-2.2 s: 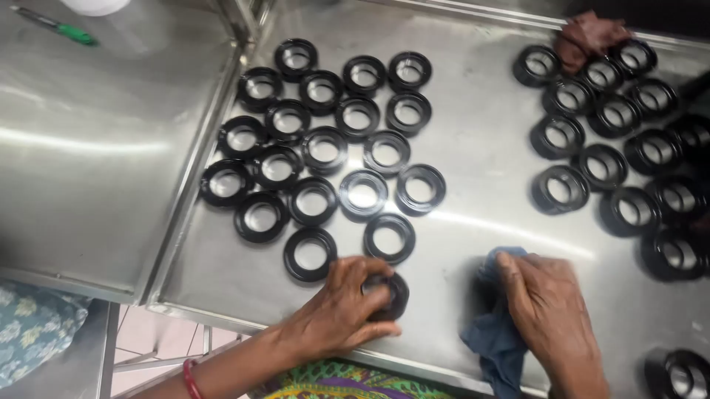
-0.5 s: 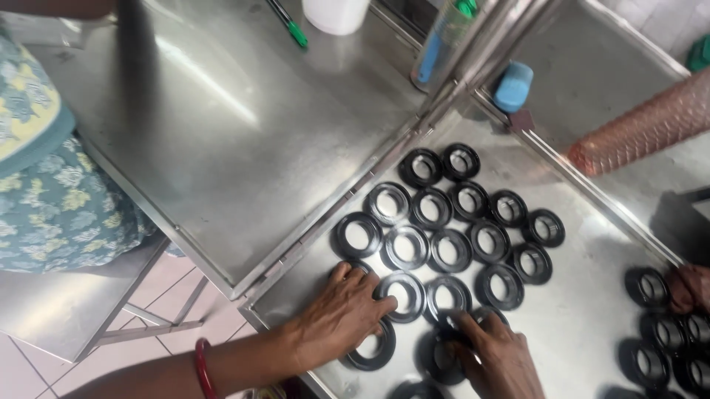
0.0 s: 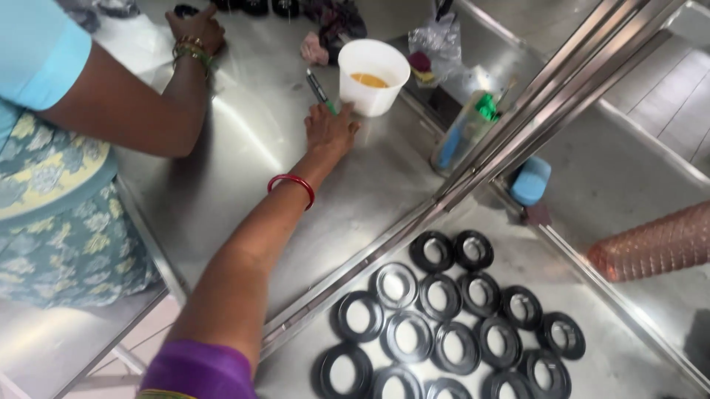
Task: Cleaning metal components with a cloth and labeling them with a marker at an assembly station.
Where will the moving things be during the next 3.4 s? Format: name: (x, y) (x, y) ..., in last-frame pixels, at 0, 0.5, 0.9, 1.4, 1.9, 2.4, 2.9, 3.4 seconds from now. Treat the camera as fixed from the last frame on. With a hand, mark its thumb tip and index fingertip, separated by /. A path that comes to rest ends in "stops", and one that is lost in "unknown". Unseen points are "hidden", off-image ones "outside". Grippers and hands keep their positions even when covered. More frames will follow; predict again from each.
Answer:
green-tipped marker: (318, 89) (356, 132) outside (477, 298) (427, 274) (417, 307) (420, 305) (449, 320)
green marker cap: (331, 109) (336, 156) outside outside outside outside outside outside
left hand: (357, 126)/(350, 107) (332, 164)/(322, 161) outside outside outside outside outside outside

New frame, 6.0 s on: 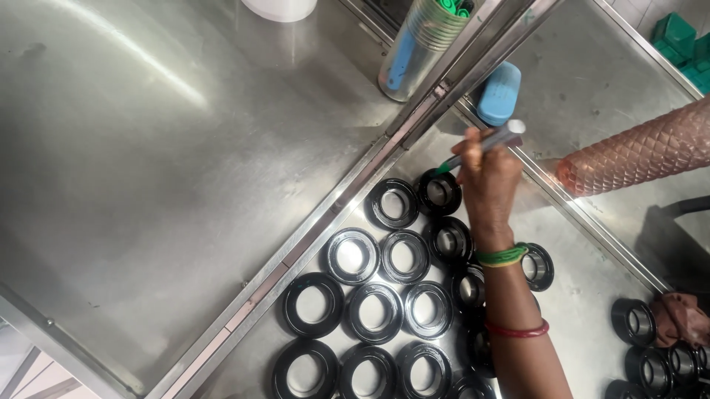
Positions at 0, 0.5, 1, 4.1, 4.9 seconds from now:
green-tipped marker: (481, 146) (452, 158) (491, 174) (557, 251) (564, 247)
right hand: (464, 132)/(460, 149) (442, 139)/(434, 159) (468, 161)/(459, 168) (527, 236)/(524, 234) (550, 226)/(529, 233)

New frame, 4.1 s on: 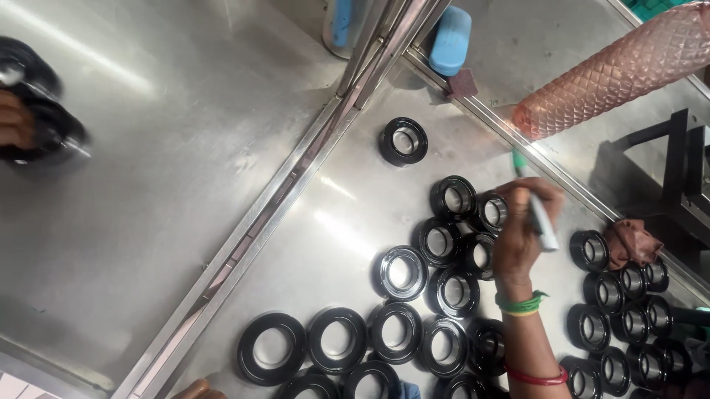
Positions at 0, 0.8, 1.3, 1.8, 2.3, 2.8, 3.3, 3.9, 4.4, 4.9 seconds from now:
green-tipped marker: (535, 203) (542, 197) (443, 249) (461, 260) (363, 297) (313, 293) (337, 289) (331, 340) (391, 332) (440, 279)
green marker cap: hidden hidden outside outside outside outside outside (211, 387) (293, 353) outside
blue cloth: (408, 391) (408, 391) (408, 391) (408, 391) (408, 391) (408, 391) (408, 391) (408, 391) (408, 391) outside
left hand: (37, 180)/(49, 174) (262, 240)/(279, 241) (425, 204)/(445, 173) outside (231, 391)/outside (236, 390)/outside (229, 384)/(209, 396) (226, 367)/(204, 389) (293, 357)/(285, 337) outside/(346, 387)
right hand: (503, 190)/(501, 189) (525, 177)/(506, 187) (425, 229)/(417, 241) (437, 240)/(418, 252) (328, 287)/(338, 292) (275, 286)/(289, 292) (300, 280)/(304, 291) (300, 332)/(312, 334) (366, 316)/(368, 322) (418, 260)/(412, 276)

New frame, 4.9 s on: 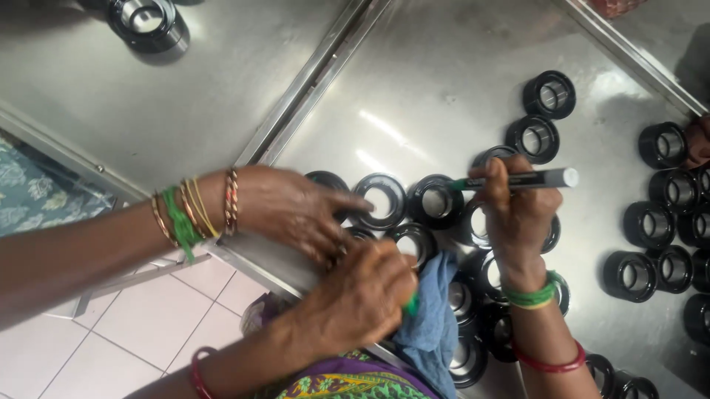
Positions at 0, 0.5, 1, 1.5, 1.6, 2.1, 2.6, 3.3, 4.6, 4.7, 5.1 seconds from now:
green-tipped marker: (514, 180) (559, 170) (589, 151) (633, 118) (620, 114) (678, 66) (681, 70) (657, 68) (620, 239) (596, 229) (652, 278)
green marker cap: (410, 304) (468, 384) (464, 304) (484, 297) (484, 293) (419, 234) (523, 228) (569, 175) (457, 141) (454, 178) (463, 370)
blue cloth: (430, 327) (450, 300) (446, 334) (411, 314) (411, 314) (411, 314) (411, 314) (411, 314) (411, 314) (411, 314) (413, 350)
black metal ring: (410, 246) (410, 246) (410, 246) (447, 216) (447, 217) (366, 159) (300, 30) hidden hidden hidden hidden
black metal ring: (435, 201) (435, 201) (435, 201) (503, 235) (504, 235) (437, 198) (365, 152) stops
black metal ring: (496, 166) (496, 166) (496, 166) (496, 166) (496, 166) (496, 166) (498, 200) (499, 206) (456, 180) (465, 184) (465, 184)
black metal ring: (534, 140) (534, 140) (534, 140) (534, 140) (534, 140) (534, 140) (534, 140) hidden (425, 112) (432, 117) (432, 117)
black metal ring: (550, 94) (550, 94) (550, 94) (550, 94) (550, 94) (550, 94) (550, 94) (582, 103) (433, 62) stops
left hand: (395, 302)/(405, 278) (465, 383)/(464, 364) (474, 286)/(469, 288) (468, 283)/(478, 280) (464, 282)/(476, 277) (382, 224)/(416, 221) (499, 210)/(516, 199) (558, 183)/(559, 159) (456, 149)/(444, 127) (459, 196)/(450, 167) (452, 353)/(454, 352)
right hand: (489, 158)/(481, 179) (542, 153)/(524, 178) (556, 130)/(547, 152) (621, 95)/(595, 119) (610, 93)/(589, 117) (674, 42)/(638, 70) (666, 50)/(639, 74) (658, 44)/(630, 67) (615, 217)/(590, 225) (586, 210)/(573, 224) (638, 248)/(603, 256)

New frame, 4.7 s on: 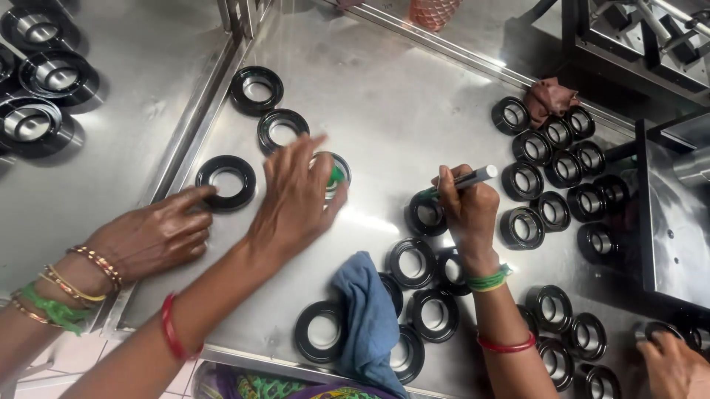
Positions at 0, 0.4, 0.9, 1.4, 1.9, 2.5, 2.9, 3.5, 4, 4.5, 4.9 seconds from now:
green-tipped marker: (459, 183) (503, 207) (454, 228) (406, 221) (414, 213) (553, 266) (567, 277) (508, 272) (521, 285) (480, 305) (453, 298)
green marker cap: (335, 175) (392, 336) (414, 374) (284, 252) (338, 273) (411, 284) (364, 250) (391, 300) (361, 285) (343, 278) (328, 282)
blue cloth: (367, 321) (375, 345) (444, 388) (415, 383) stops
black metal ring: (225, 182) (225, 182) (225, 182) (225, 182) (353, 248) (356, 277) (361, 259) (290, 179) stops
black metal ring: (328, 177) (328, 177) (328, 177) (328, 177) (328, 177) (328, 177) (341, 181) (273, 96) hidden hidden hidden
black metal ring: (428, 213) (428, 213) (428, 213) (428, 213) (428, 213) (433, 224) (380, 196) (242, 154) (242, 154) hidden hidden
black metal ring: (410, 263) (410, 263) (410, 263) (410, 263) (410, 263) (410, 263) (410, 263) (416, 271) (366, 149) stops
left hand: (343, 189)/(329, 168) (379, 325)/(380, 324) (414, 388)/(420, 370) (301, 252)/(291, 244) (332, 272)/(335, 257) (372, 287)/(412, 282) (355, 252)/(371, 246) (380, 282)/(399, 285) (350, 274)/(365, 262) (331, 287)/(345, 262) (320, 289)/(322, 269)
right hand: (445, 170)/(445, 185) (484, 187)/(469, 202) (430, 213)/(430, 225) (382, 207)/(382, 218) (392, 206)/(393, 214) (540, 252)/(533, 244) (551, 258)/(544, 253) (493, 249)/(478, 260) (489, 261)/(474, 270) (448, 285)/(446, 290) (435, 275)/(427, 284)

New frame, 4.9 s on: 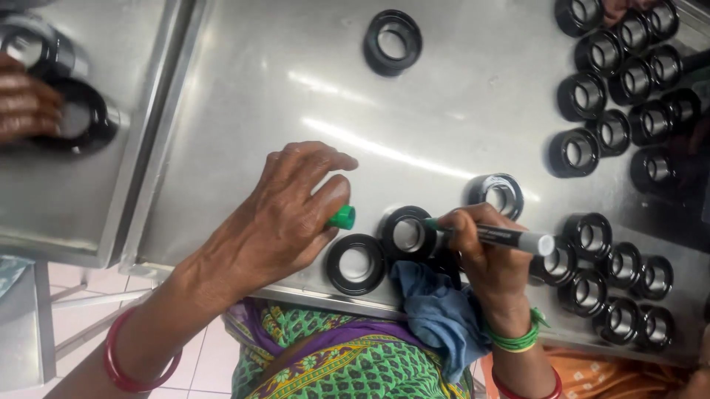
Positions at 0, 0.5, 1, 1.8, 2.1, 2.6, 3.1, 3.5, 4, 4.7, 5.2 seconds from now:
green-tipped marker: (490, 234) (462, 223) (407, 267) (532, 231) (501, 200) (510, 191) (523, 202) (461, 54) (433, 63) (401, 138) (618, 85)
green marker cap: (342, 217) (335, 265) (330, 244) (409, 300) (356, 275) (309, 176) outside (333, 51) (318, 84) (340, 107) hidden
black metal ring: (355, 264) (355, 264) (355, 264) (355, 264) (289, 206) (221, 113) outside outside stops
black metal ring: (408, 233) (408, 233) (408, 233) (396, 210) (359, 184) (289, 187) hidden hidden hidden hidden hidden
black metal ring: hidden hidden hidden hidden hidden (385, 100) (385, 100) (385, 100) (385, 100) (375, 104) (256, 95)
left hand: (333, 224)/(334, 202) (323, 252)/(337, 238) (305, 235)/(324, 221) (403, 289)/(401, 281) (336, 286)/(354, 257) (296, 189)/(315, 159) (279, 22)/outside (324, 68)/(330, 44) (346, 87)/(311, 71) (351, 135)/(372, 112) (283, 145)/(273, 128)
right hand: (470, 207)/(459, 217) (425, 210)/(423, 217) (364, 249)/(373, 252) (492, 216)/(509, 205) (470, 200)/(471, 177) (476, 174)/(485, 159) (501, 166)/(507, 152) (446, 31)/(421, 68) (396, 45)/(408, 77) (372, 128)/(378, 143) (625, 56)/(566, 80)

